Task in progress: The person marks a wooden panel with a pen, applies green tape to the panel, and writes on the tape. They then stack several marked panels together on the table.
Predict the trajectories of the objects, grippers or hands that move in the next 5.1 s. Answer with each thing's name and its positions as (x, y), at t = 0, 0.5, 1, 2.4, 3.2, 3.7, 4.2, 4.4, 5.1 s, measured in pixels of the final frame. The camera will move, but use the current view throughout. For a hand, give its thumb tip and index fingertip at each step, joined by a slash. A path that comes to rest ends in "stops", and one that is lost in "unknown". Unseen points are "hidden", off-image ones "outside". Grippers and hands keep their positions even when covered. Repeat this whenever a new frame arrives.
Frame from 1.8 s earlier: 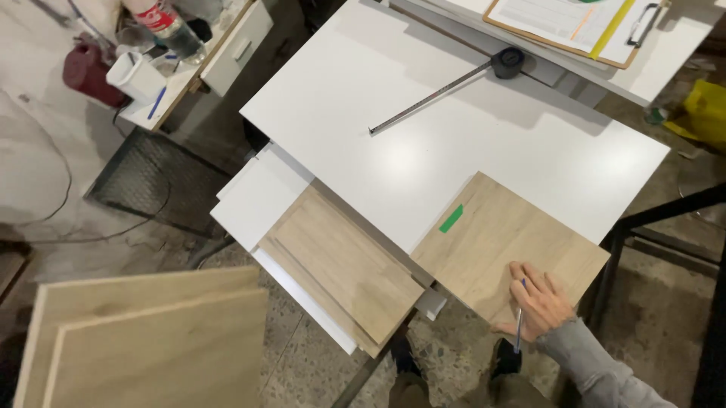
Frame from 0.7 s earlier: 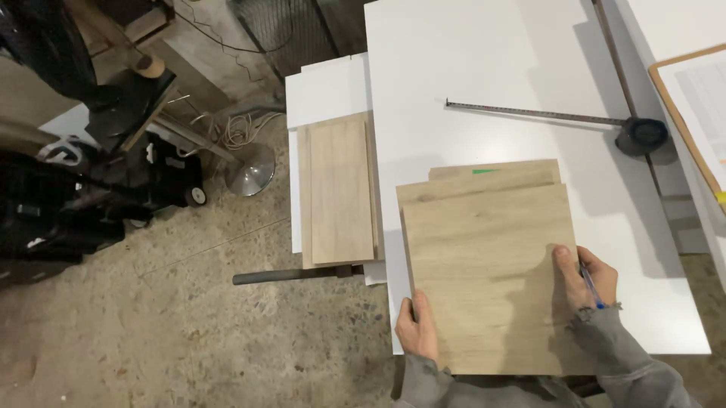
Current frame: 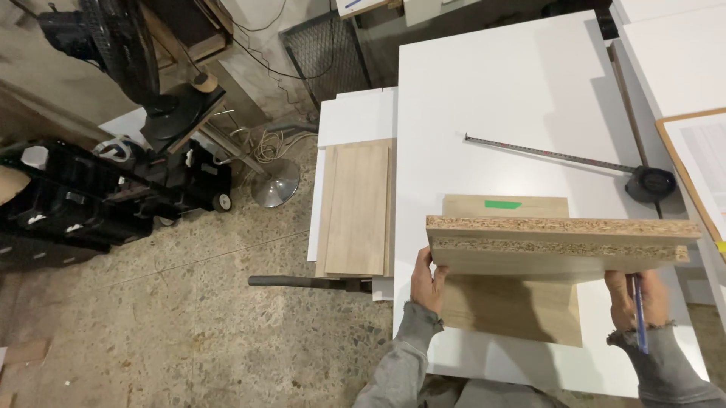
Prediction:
pair of plain wooden panels: (550, 247) (545, 242) (559, 240) (584, 247) (478, 251) (527, 286) (547, 298) (551, 293) (540, 294)
blue ballpoint pen: (639, 313) (631, 321) (619, 320) hidden (618, 334) (632, 346) (661, 358) (658, 357) (646, 354)
left hand: (443, 261)/(438, 246) (446, 255)/(429, 226) (447, 252)/(437, 229) (484, 256)/(472, 228) (544, 280)/(491, 247) (586, 319)/(532, 279) (456, 305)/(413, 268) (441, 297)/(415, 272) (436, 287)/(430, 285)
right hand: (613, 267)/(614, 258) (614, 269)/(618, 254) (607, 264)/(618, 254) (607, 294)/(628, 260) (596, 291)/(625, 250) (603, 288)/(597, 286) (632, 315)/(621, 298) (639, 298)/(626, 298) (613, 309)/(613, 316)

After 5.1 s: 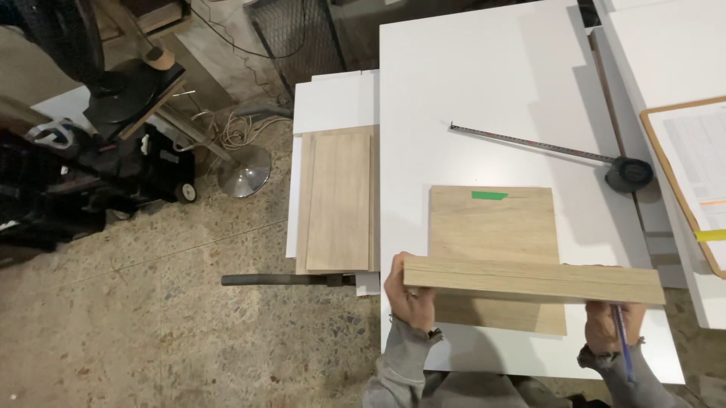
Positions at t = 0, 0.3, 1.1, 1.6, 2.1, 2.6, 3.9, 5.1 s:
wooden panel with green tape label: (495, 249) (495, 249) (495, 249) (495, 249) (525, 245) (513, 287) (642, 354) (577, 266)
pair of plain wooden panels: (531, 281) (441, 279) hidden hidden hidden (300, 287) (454, 252) (549, 242)
blue ballpoint pen: (623, 342) (564, 314) (705, 208) outside outside stops
left hand: (431, 271)/(423, 269) (360, 254)/(364, 249) unknown
right hand: (598, 298)/(597, 305) (523, 283)/(524, 263) outside outside (520, 246)/(564, 209) (510, 281)/(543, 217) outside/(681, 344) (633, 270)/(631, 257)

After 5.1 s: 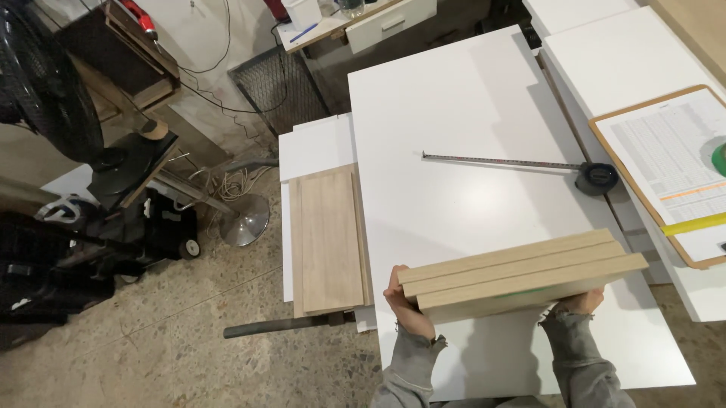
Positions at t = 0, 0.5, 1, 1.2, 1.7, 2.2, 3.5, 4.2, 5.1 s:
wooden panel with green tape label: (528, 290) (523, 323) (518, 306) (517, 305) (522, 298) (510, 316) (520, 310) (512, 298) (466, 277)
pair of plain wooden panels: (508, 263) (522, 300) (514, 282) (515, 282) (517, 273) (509, 294) (516, 285) (509, 276) (463, 278)
left hand: (383, 292)/(412, 288) (394, 297)/(438, 290) (391, 281)/(428, 291) (393, 281)/(425, 293) (392, 278)/(423, 293) (391, 287)/(425, 284) (386, 282)/(424, 270) (392, 303)/(399, 272) (416, 273)/(398, 273)
right hand: (599, 275)/(598, 261) (590, 291)/(547, 266) (596, 268)/(577, 253) (597, 269)/(579, 255) (598, 262)/(579, 250) (589, 265)/(537, 251) (619, 259)/(553, 248) (560, 301)/(567, 275) (503, 263)/(527, 251)

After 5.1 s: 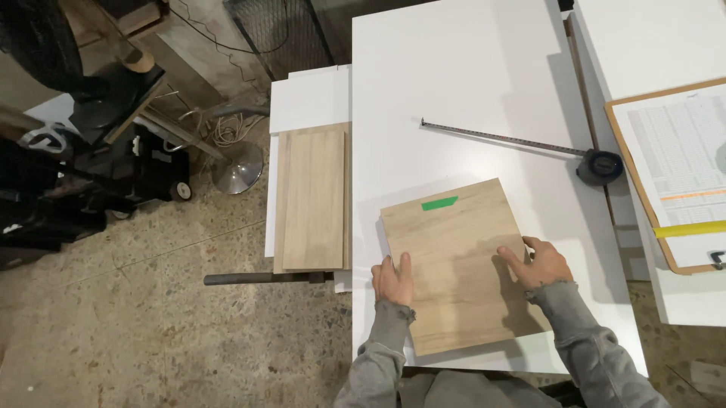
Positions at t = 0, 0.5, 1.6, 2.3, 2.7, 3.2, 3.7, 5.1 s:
wooden panel with green tape label: (459, 266) (462, 280) (475, 275) (505, 284) stops
pair of plain wooden panels: (456, 270) (454, 186) stops
roll of green tape: outside outside outside outside (666, 205) (565, 302) (537, 332) (577, 319)
left hand: (407, 257)/(388, 254) (420, 293)/(398, 275) (425, 288)/(402, 267) (407, 295)/(377, 274) (528, 294)/(519, 262) (529, 294)/(540, 261) (535, 337)/(538, 308) (542, 319)/(533, 267)
right hand: (500, 254)/(527, 242) (505, 293)/(529, 268) (512, 294)/(538, 264) outside (696, 240)/(693, 223) (586, 332)/(575, 321) (578, 374)/(559, 318) (593, 339)/(610, 296)

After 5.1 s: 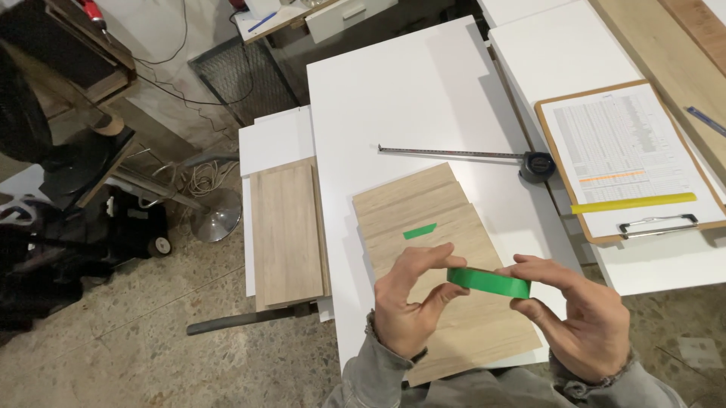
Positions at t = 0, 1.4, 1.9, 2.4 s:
roll of green tape: (489, 282) (510, 296) (503, 294) (509, 280)
left hand: (466, 288)/(448, 243) (500, 305)/(489, 261) (503, 306)/(486, 258) (506, 303)/(491, 291)
right hand: (513, 302)/(518, 262) (509, 314)/(519, 265) (527, 313)/(522, 280) (513, 315)/(514, 289)

